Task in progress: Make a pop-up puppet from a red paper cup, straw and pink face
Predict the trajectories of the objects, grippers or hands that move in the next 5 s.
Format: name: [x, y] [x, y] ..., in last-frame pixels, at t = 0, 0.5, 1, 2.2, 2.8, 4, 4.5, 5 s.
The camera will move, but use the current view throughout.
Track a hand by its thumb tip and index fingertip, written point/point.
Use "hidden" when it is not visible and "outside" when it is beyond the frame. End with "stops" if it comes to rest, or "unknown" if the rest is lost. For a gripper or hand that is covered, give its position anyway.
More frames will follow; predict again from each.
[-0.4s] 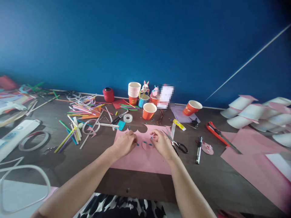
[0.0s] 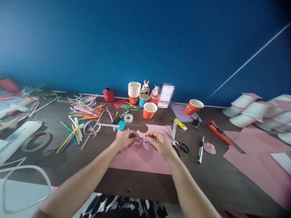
right hand: [148, 136]/[145, 136] [145, 139]/[146, 144] [145, 139]/[144, 142] [144, 139]/[144, 140] [144, 139]/[143, 138] [143, 141]/[141, 142] stops

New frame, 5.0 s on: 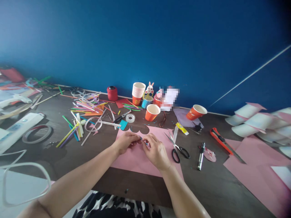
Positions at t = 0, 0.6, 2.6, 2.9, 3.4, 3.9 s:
right hand: [144, 142]/[143, 142] [144, 141]/[143, 142] [151, 148]/[150, 134] [149, 141]/[149, 135] [145, 143]/[142, 143] [146, 145]/[140, 144]

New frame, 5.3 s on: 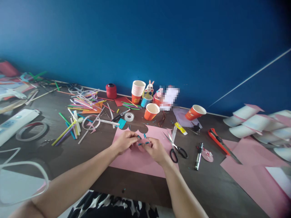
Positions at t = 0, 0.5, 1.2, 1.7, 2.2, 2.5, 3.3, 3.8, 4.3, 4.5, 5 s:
pink paper face cutout: [143, 145] [142, 145] [141, 144] [143, 143] [141, 142] [143, 140] [143, 141] [140, 140] [140, 138] [140, 136] [135, 132]
small blue paper ear piece: [139, 137] [139, 138] [137, 136] [140, 135] [138, 133] [143, 131] [142, 132] [139, 132] [137, 129] [138, 128] hidden
left hand: [140, 138]/[140, 141] [140, 138]/[140, 141] [140, 139]/[139, 140] [140, 139]/[140, 140] [140, 137]/[138, 140] [141, 136]/[140, 138] [141, 133]/[140, 137] [139, 134]/[137, 136] [139, 132]/[137, 134] [139, 131]/[137, 134] [139, 132]/[132, 135]
right hand: [143, 144]/[140, 145] [143, 144]/[139, 145] [141, 143]/[141, 142] [145, 138]/[147, 142] [143, 140]/[146, 144] [144, 138]/[147, 142] [148, 136]/[149, 141] [148, 137]/[148, 143] [145, 144]/[145, 148] [146, 143]/[146, 147] [162, 140]/[161, 139]

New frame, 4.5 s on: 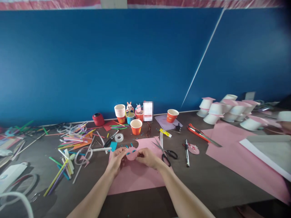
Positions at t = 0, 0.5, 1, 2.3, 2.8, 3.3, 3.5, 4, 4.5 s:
pink paper face cutout: [131, 154] [126, 151] [125, 151] [121, 150] stops
black-handled scissors: [164, 152] [164, 152] [166, 154] [129, 165] [128, 164] [129, 164] stops
left hand: [128, 149]/[129, 152] [129, 150]/[125, 155] [127, 149]/[126, 150] [123, 149]/[123, 149] stops
right hand: [138, 159]/[139, 162] [150, 150]/[149, 150] [168, 158]/[172, 159] [125, 169]/[131, 173] [124, 167]/[130, 171] [126, 167]/[131, 171] [126, 167]/[131, 171] [127, 167]/[132, 171] [128, 168]/[134, 171]

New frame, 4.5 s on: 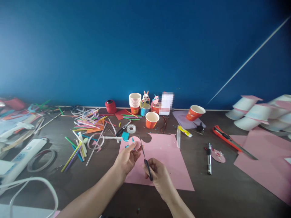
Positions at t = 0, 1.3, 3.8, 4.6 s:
pink paper face cutout: [135, 144] [143, 153] [141, 147] [141, 147]
black-handled scissors: [145, 160] [195, 161] [199, 170] [199, 170]
left hand: [136, 143]/[137, 142] [146, 156]/[143, 143] [45, 124]/[42, 125] [141, 142]/[136, 124]
right hand: [142, 164]/[148, 168] [193, 163]/[199, 169] [168, 162]/[163, 160] [164, 161]/[157, 156]

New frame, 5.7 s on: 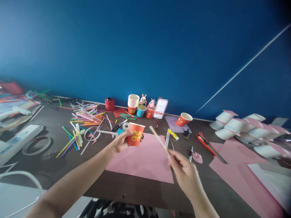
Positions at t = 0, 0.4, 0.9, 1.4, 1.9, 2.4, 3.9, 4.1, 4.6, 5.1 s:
red paper cup: [135, 134] [137, 143] [134, 143] [135, 144] [136, 146] [132, 145] [131, 141] [131, 142] [131, 142] [130, 144]
long wooden stick: [161, 142] [192, 176] [157, 175] [168, 156] [181, 152] [163, 173] [144, 160] [145, 163] [145, 164] [149, 163]
left hand: [134, 132]/[140, 132] [137, 141]/[141, 139] [133, 142]/[135, 136] [134, 141]/[137, 138] [136, 145]/[138, 141] [135, 145]/[135, 138] [132, 149]/[129, 130] [131, 150]/[129, 132] [131, 149]/[131, 133] [128, 142]/[135, 142]
right hand: [172, 157]/[167, 151] [168, 163]/[165, 158] [153, 166]/[149, 166] [168, 157]/[168, 150] [173, 151]/[179, 150] [158, 171]/[150, 164] [149, 169]/[145, 166] [148, 166]/[145, 166] [150, 170]/[146, 165] [154, 168]/[150, 164]

